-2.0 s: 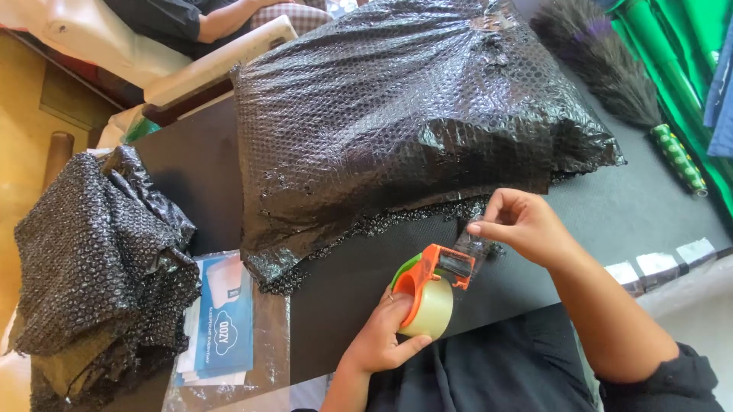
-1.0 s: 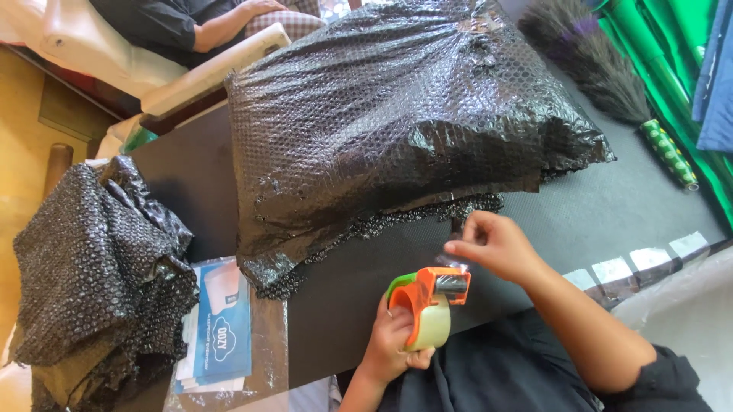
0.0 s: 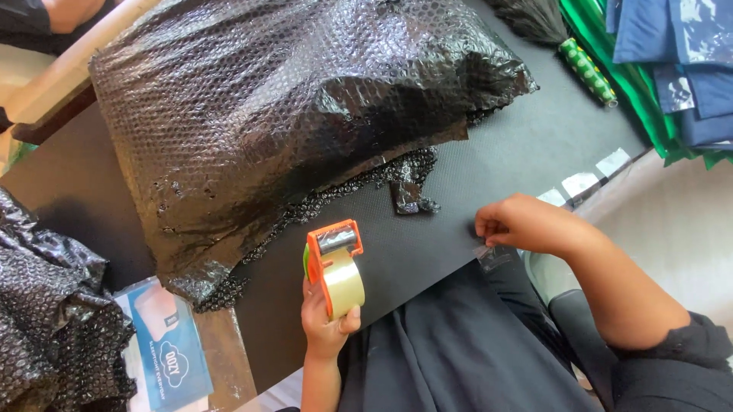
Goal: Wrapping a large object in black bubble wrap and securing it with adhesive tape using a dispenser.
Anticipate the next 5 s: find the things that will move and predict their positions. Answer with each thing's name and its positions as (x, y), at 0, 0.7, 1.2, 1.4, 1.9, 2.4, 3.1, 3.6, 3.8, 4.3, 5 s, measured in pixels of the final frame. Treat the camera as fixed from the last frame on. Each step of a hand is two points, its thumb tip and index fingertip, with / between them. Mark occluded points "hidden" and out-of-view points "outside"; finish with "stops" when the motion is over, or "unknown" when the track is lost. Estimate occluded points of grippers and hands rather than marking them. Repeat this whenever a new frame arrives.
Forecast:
orange tape dispenser with tape roll: (337, 271) (350, 266) (359, 268) (356, 274) (347, 277) (347, 279) (346, 264) (346, 265) (349, 265) (357, 302) (370, 318)
strip of clear tape: hidden hidden hidden hidden hidden hidden hidden hidden hidden (390, 219) (398, 238)
left hand: (356, 304)/(346, 284) (367, 301)/(363, 294) (391, 300)/(382, 268) (393, 302)/(379, 266) (389, 300)/(383, 269) (395, 302)/(377, 275) (379, 302)/(367, 295) (378, 307)/(369, 282) (378, 301)/(371, 278) (376, 345)/(360, 326) (397, 354)/(365, 344)
right hand: (493, 240)/(486, 240) (490, 213)/(498, 194) (387, 236)/(380, 213) (374, 239)/(373, 228) (384, 247)/(388, 239) (380, 270)/(400, 268) (381, 254)/(404, 253) (363, 219)/(392, 204) (358, 234)/(396, 222) (382, 200)/(409, 190) (382, 243)/(409, 229)

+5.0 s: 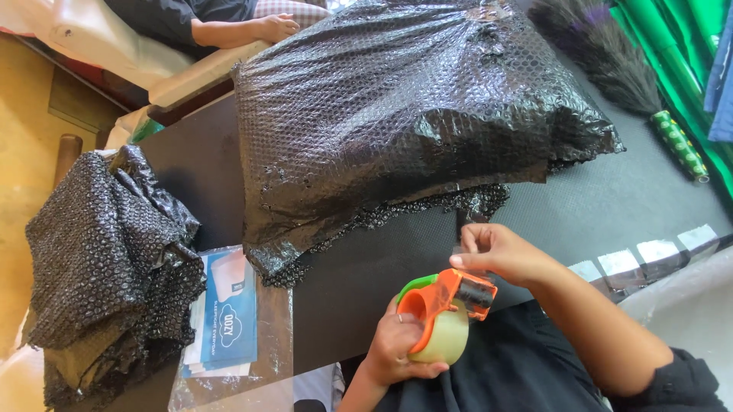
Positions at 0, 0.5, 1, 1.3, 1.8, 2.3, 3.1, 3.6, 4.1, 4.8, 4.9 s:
orange tape dispenser with tape roll: (441, 317) (436, 317) (279, 296) (216, 319) (223, 319) stops
strip of clear tape: (467, 261) (472, 261) (493, 252) (484, 258) (458, 260) (455, 266) (454, 265) (454, 266) (466, 274) (524, 310) (525, 310)
left hand: (449, 366)/(417, 351) (451, 361)/(416, 348) (301, 323)/(271, 306) (242, 313)/(231, 330) (440, 303)/(415, 285) (449, 287)/(445, 274) (446, 284)/(446, 272) (441, 285)/(442, 271) (446, 297)/(449, 279) (386, 296)/(388, 278) (380, 293)/(382, 277)
right hand: (451, 261)/(478, 255) (472, 245)/(506, 246) (518, 254)/(522, 244) (509, 259)/(514, 254) (483, 256)/(492, 260) (476, 264)/(486, 267) (474, 263)/(483, 266) (473, 267)/(479, 270) (487, 270)/(488, 269) (526, 289)/(522, 290) (524, 288)/(522, 290)

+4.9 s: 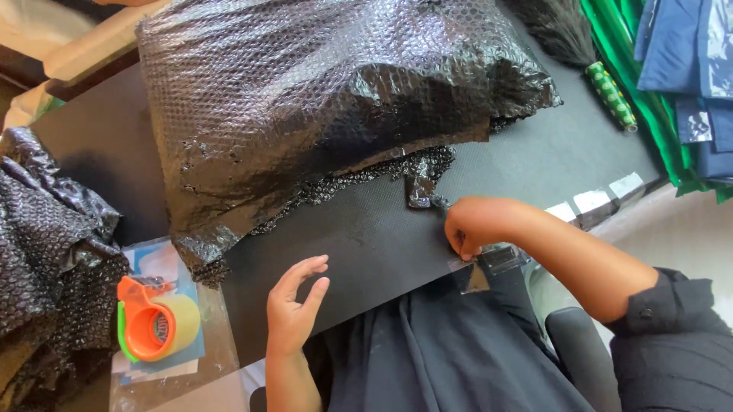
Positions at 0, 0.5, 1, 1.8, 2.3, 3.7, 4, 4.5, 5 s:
left hand: (324, 278)/(325, 261) (323, 251)/(318, 232) (352, 179)/(344, 150) (366, 134)/(377, 116) (362, 149)/(381, 125) (341, 158)/(345, 151) (338, 153)/(343, 151) (345, 170)/(352, 168) (348, 181)/(352, 176)
right hand: (470, 255)/(468, 257) (419, 229)/(420, 219) (385, 156)/(384, 138) (411, 134)/(417, 105) (392, 175)/(382, 161) (372, 153)/(373, 147) (371, 171)/(356, 151) (388, 158)/(392, 160) (372, 161)/(375, 163)

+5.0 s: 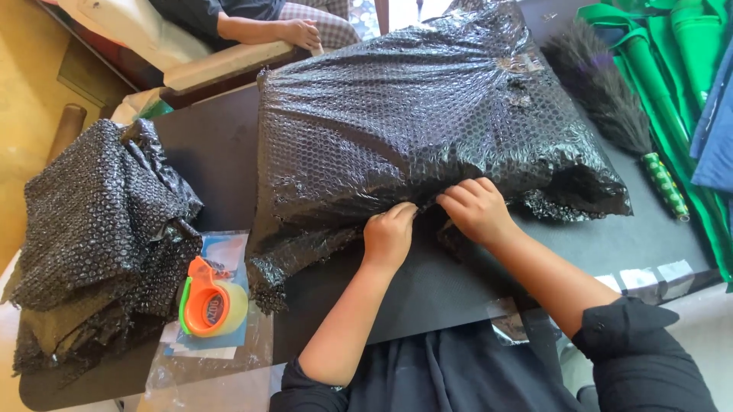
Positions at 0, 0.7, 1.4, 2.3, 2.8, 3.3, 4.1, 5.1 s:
left hand: (412, 213)/(416, 209) (412, 229)/(423, 209) (411, 227)/(424, 207) (412, 230)/(422, 207) (414, 230)/(422, 208) (421, 226)/(420, 206) (404, 213)/(404, 210) (416, 216)/(412, 202)
right hand: (441, 198)/(442, 201) (450, 220)/(460, 217) (450, 256)/(457, 230) (467, 198)/(453, 199) (465, 209)/(445, 187) (450, 211)/(419, 204) (433, 211)/(429, 205) (474, 219)/(463, 205)

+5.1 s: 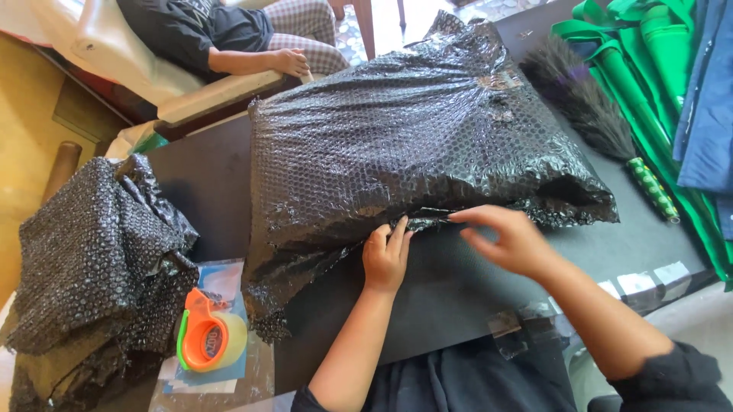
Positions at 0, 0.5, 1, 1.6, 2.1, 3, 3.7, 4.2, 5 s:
strip of clear tape: (507, 332) (507, 332) (507, 332) (507, 332) (507, 332) (507, 332) (507, 332) (509, 332) (409, 224)
left hand: (409, 232)/(404, 219) (406, 233)/(402, 217) (404, 237)/(402, 221) (402, 236)/(402, 222) (401, 238)/(403, 222) (397, 239)/(401, 223) (398, 238)/(402, 221) (392, 233)/(400, 221) (388, 232)/(398, 218)
right hand: (465, 232)/(453, 219) (723, 268)/(717, 290) (700, 292)/(685, 292) (700, 307)/(679, 308) (569, 359)/(546, 342) (625, 339)/(616, 322) (527, 353)/(524, 333) (513, 350)/(523, 348) (424, 234)/(423, 239)

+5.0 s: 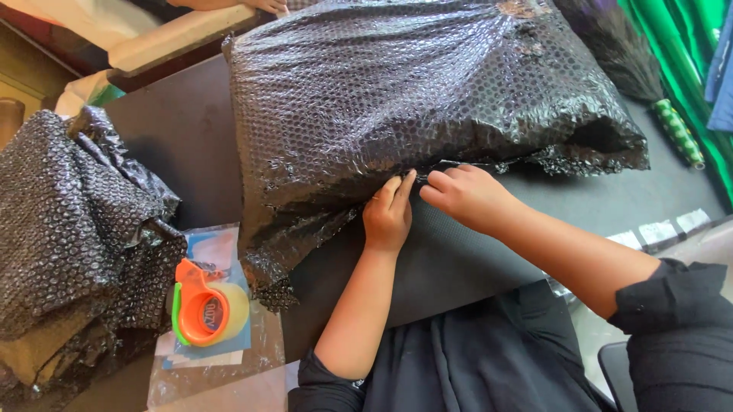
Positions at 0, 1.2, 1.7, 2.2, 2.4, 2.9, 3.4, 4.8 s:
large black bubble-wrapped package: (418, 105) (418, 105) (418, 105) (432, 70) (436, 72) (436, 83) (434, 80) (429, 87)
strip of clear tape: (423, 179) (411, 165) hidden hidden hidden hidden hidden hidden
left hand: (401, 188)/(413, 172) (401, 174)/(400, 174) (399, 185)/(398, 170) (268, 191)/(247, 184) (285, 193)/(265, 191) (306, 240)/(295, 222) (324, 272)/(313, 274) (348, 233)/(350, 227)
right hand: (440, 190)/(440, 195) (419, 165)/(424, 171) (415, 168)/(413, 159) (442, 156)/(446, 134) (433, 148)/(443, 133) (498, 119)/(546, 123) (378, 275)/(339, 244) (364, 229)/(357, 224)

